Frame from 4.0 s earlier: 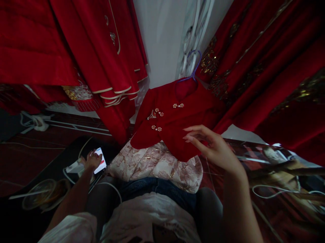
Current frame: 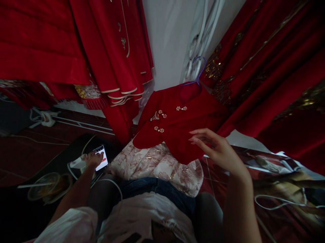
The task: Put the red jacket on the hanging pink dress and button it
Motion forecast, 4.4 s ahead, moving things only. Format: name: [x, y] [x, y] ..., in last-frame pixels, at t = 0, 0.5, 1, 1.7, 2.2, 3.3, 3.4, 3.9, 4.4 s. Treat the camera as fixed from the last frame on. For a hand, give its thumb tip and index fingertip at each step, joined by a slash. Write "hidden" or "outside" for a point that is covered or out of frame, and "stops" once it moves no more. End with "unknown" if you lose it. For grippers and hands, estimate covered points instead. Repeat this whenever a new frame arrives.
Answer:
red jacket with flower clasps: [176, 121] [176, 121] [180, 121] [179, 121] [179, 122] [181, 122] [182, 123] [182, 124] [191, 100]
right hand: [195, 141]/[191, 133] [195, 140]/[190, 133] [193, 139]/[188, 135] [182, 139]/[177, 137] [188, 138]/[184, 135] [201, 137]/[196, 134] [202, 137]/[197, 134] [184, 104]/[187, 98] [212, 99]/[218, 101]

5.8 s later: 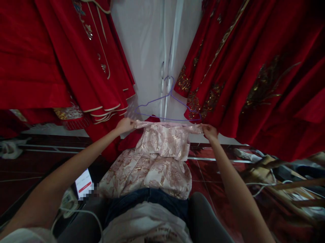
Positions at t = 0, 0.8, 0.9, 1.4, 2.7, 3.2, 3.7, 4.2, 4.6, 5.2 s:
left hand: [136, 122]/[135, 124] [171, 133]/[169, 133] [170, 133]/[169, 134] [170, 133]/[168, 134] [138, 113]/[140, 114] [133, 118]/[135, 119] [134, 115]/[135, 116] [132, 120]/[134, 120] [134, 113]/[135, 114] [134, 117]/[134, 118]
right hand: [202, 123]/[200, 125] [209, 119]/[207, 119] [214, 120]/[212, 120] [212, 112]/[210, 112] [194, 106]/[197, 112] stops

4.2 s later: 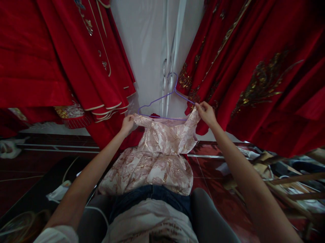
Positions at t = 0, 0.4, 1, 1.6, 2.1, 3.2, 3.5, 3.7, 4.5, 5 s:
red jacket with flower clasps: [133, 138] [133, 138] [133, 138] [133, 138] [136, 139] [135, 123] [132, 127] [141, 126] [143, 127] [149, 123]
pink brocade dress: [160, 155] [160, 154] [160, 154] [161, 152] [162, 145] [161, 151] [161, 152] [161, 152] [155, 164] [155, 164]
purple wire hanger: [171, 101] [171, 100] [171, 100] [171, 100] [172, 100] [172, 100] [171, 100] [171, 99] [172, 90] [172, 90]
left hand: [134, 118]/[136, 119] [136, 111]/[137, 112] [136, 115]/[136, 116] [141, 100]/[146, 106] [151, 111]/[151, 110] [147, 103]/[144, 102] [143, 105]/[139, 106] [160, 96]/[158, 100] [156, 106]/[153, 107] [154, 108]/[152, 108]
right hand: [196, 104]/[199, 109] [196, 104]/[200, 109] [196, 104]/[199, 110] [195, 105]/[199, 111] [195, 104]/[198, 110] [197, 104]/[203, 110] [196, 103]/[200, 109] [196, 104]/[199, 109] [171, 113]/[172, 115] [193, 104]/[192, 100]

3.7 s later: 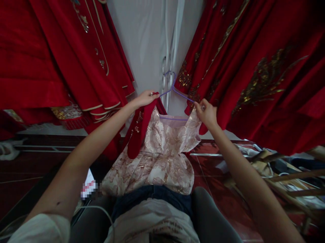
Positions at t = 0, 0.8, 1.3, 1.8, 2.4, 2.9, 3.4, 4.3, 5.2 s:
red jacket with flower clasps: [141, 126] [143, 127] [149, 123] [155, 123] [163, 121] [163, 122] [164, 128] [165, 128] [165, 121]
pink brocade dress: [162, 154] [155, 163] stops
purple wire hanger: [171, 99] [171, 89] stops
left hand: [159, 95]/[158, 100] [155, 105]/[152, 106] [153, 107]/[152, 108] [156, 109]/[154, 109] [163, 120]/[163, 117] [161, 122]/[160, 120] [163, 123]/[165, 121] [166, 123]/[166, 123] [169, 124]/[172, 124]
right hand: [196, 103]/[199, 108] [171, 112]/[172, 114] [193, 103]/[192, 99] [203, 118]/[204, 114] [168, 120]/[168, 117] [165, 124]/[168, 117] [167, 120]/[166, 117] [168, 121]/[168, 117] [167, 138]/[171, 132]

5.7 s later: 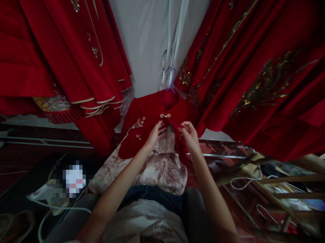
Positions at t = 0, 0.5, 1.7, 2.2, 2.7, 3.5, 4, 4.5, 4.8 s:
red jacket with flower clasps: [161, 119] [161, 122] [158, 120] [158, 122] stops
left hand: [159, 121]/[164, 121] [153, 129]/[154, 130] [146, 122]/[146, 120] [146, 123]/[146, 120] [137, 143]/[142, 138] [139, 137]/[140, 136] [144, 139]/[144, 136] stops
right hand: [179, 128]/[181, 125] [163, 134]/[164, 128] [149, 120]/[147, 118] [149, 120]/[147, 118] [163, 138]/[160, 136] [165, 140]/[164, 134] [147, 141]/[147, 133] [146, 136]/[148, 133] [147, 135]/[147, 133]

